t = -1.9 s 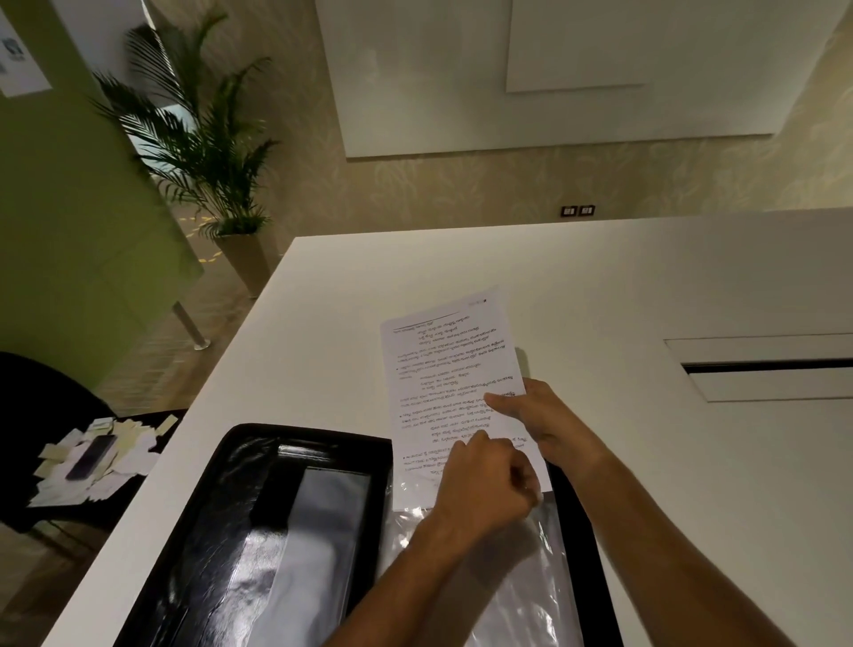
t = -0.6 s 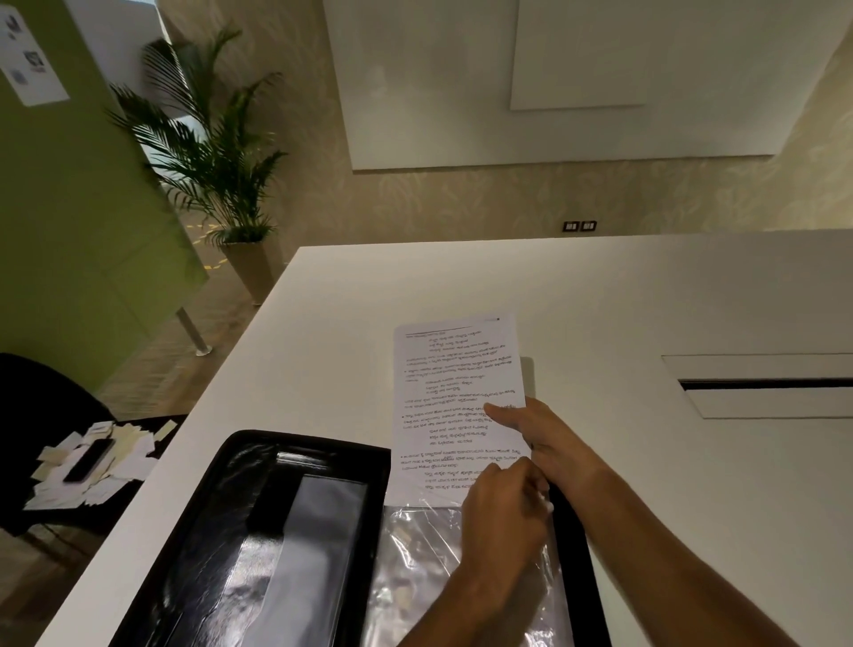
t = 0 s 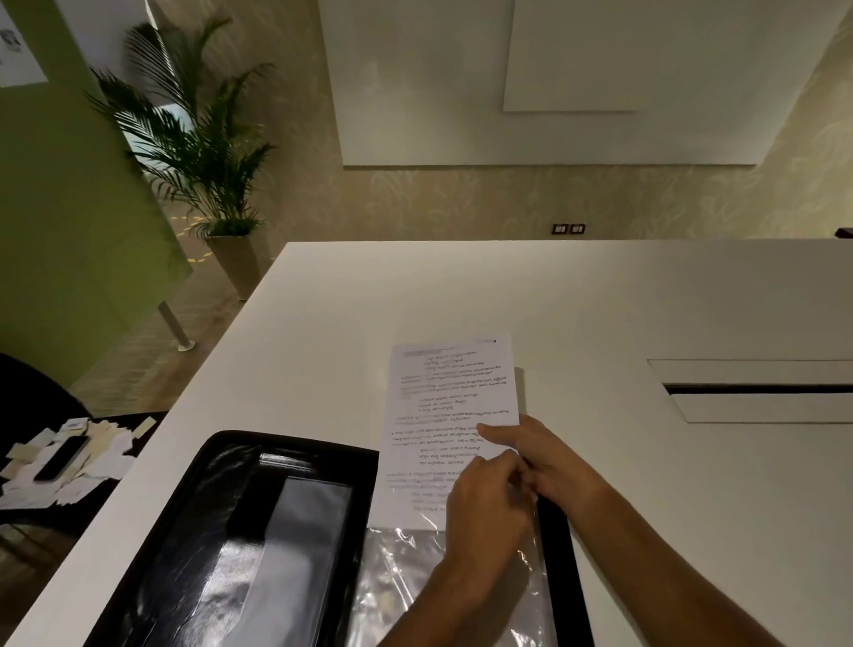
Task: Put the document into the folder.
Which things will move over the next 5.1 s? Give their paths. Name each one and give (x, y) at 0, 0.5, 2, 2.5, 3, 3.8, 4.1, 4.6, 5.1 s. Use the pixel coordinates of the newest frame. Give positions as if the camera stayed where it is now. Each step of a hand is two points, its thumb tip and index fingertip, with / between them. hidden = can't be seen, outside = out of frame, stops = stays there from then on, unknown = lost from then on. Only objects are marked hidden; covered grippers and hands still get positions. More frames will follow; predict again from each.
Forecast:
handwritten white paper document: (450, 430) (454, 468) (452, 550) (453, 569) (454, 591) (454, 591) (452, 596) (455, 608) (463, 620)
left hand: (517, 490)/(531, 485) (514, 474)/(522, 464) (521, 463)/(529, 460) (511, 471)/(526, 475) (501, 458)/(492, 431) (414, 479)/(410, 472) (409, 473)/(403, 471) (406, 467)/(399, 469) (391, 515)/(387, 485)
right hand: (479, 434)/(469, 418) (482, 442)/(479, 438) (479, 432)/(481, 429) unknown

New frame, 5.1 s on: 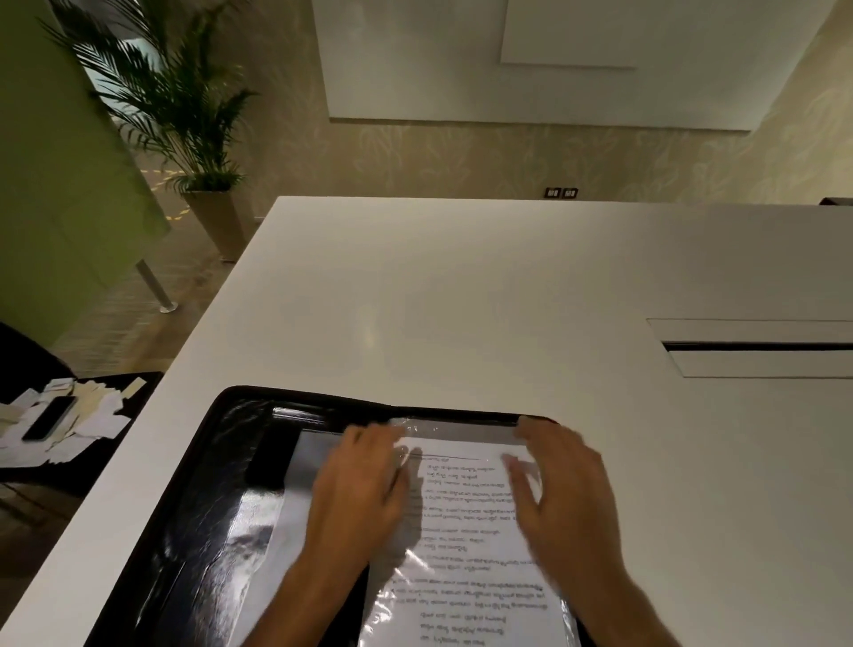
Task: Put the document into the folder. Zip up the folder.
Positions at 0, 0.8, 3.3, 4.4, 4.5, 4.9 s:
black zip portfolio folder with blue stripe: (363, 536) (361, 584) outside outside outside outside
left hand: (409, 461)/(404, 434) (127, 636)/(65, 622) outside outside outside outside
right hand: (514, 456)/(517, 428) outside outside outside outside outside

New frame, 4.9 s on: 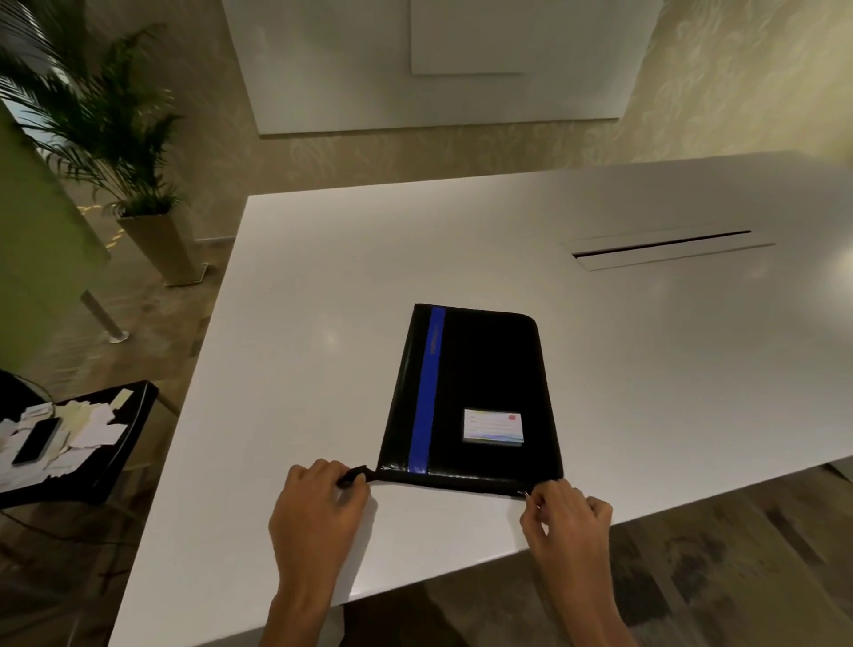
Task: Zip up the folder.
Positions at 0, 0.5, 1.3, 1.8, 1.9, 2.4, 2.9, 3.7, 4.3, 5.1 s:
black zip portfolio folder with blue stripe: (472, 398) (476, 397) (466, 403) (475, 405) (474, 407) (467, 415) (468, 416) (471, 416) (474, 419) (476, 426)
left hand: (358, 483)/(353, 487) (528, 503)/(527, 467) (480, 504)/(480, 487) (487, 465)/(482, 434) (537, 431)/(522, 396) (548, 398)/(516, 376) (582, 413)/(521, 380) (573, 404)/(556, 384) (574, 403)/(561, 381) (573, 429)/(574, 397)
right hand: (529, 518)/(536, 511) (534, 521)/(545, 519) (548, 443)/(555, 440) (554, 452)/(567, 447) (552, 449)/(566, 446) (561, 436)/(572, 435) (587, 411)/(597, 415) (589, 407)/(598, 416) (596, 407)/(605, 420) (591, 377)/(611, 391)

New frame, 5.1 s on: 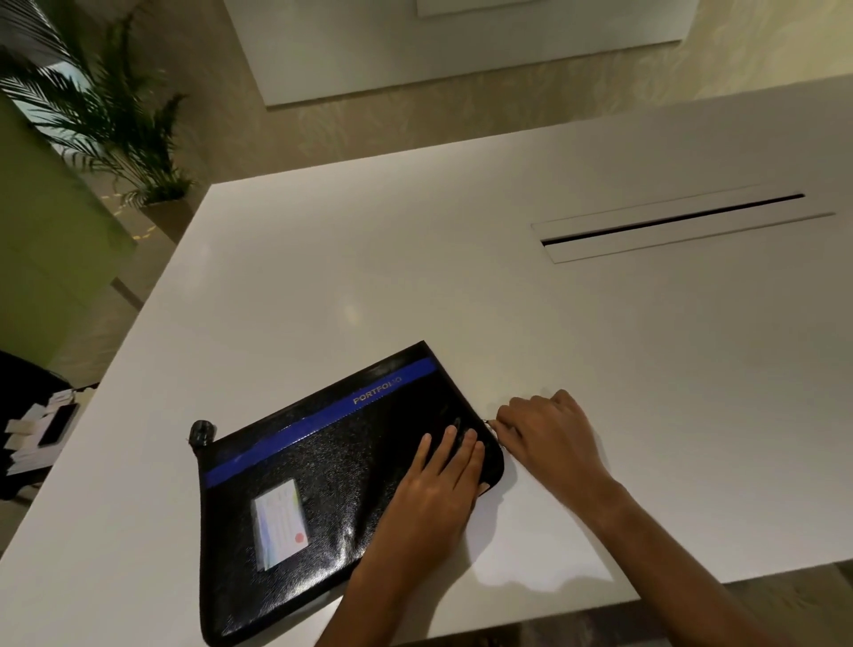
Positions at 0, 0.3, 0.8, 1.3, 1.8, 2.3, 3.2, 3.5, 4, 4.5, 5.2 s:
black zip portfolio folder with blue stripe: (340, 480) (339, 480) (343, 472) (345, 474) (345, 474) (346, 475) (346, 459) (341, 466) (358, 453) (387, 426) (289, 380)
left hand: (468, 484)/(472, 445) (478, 481)/(475, 453) (476, 458)/(472, 443) (445, 378)/(423, 355) (445, 377)/(423, 355) (445, 377)/(423, 357) (339, 411)/(314, 392) (332, 406)/(306, 389) (336, 389)/(300, 388) (339, 379)/(306, 389) (219, 356)/(188, 382)
right hand: (504, 417)/(522, 437) (481, 393)/(498, 406) (447, 357)/(455, 357) (447, 356)/(456, 358) (443, 352)/(451, 355) (441, 349)/(450, 353) (468, 460)/(495, 513) (422, 496)/(444, 522) (432, 458)/(457, 454) (445, 409)/(468, 366) (347, 329)/(353, 309)

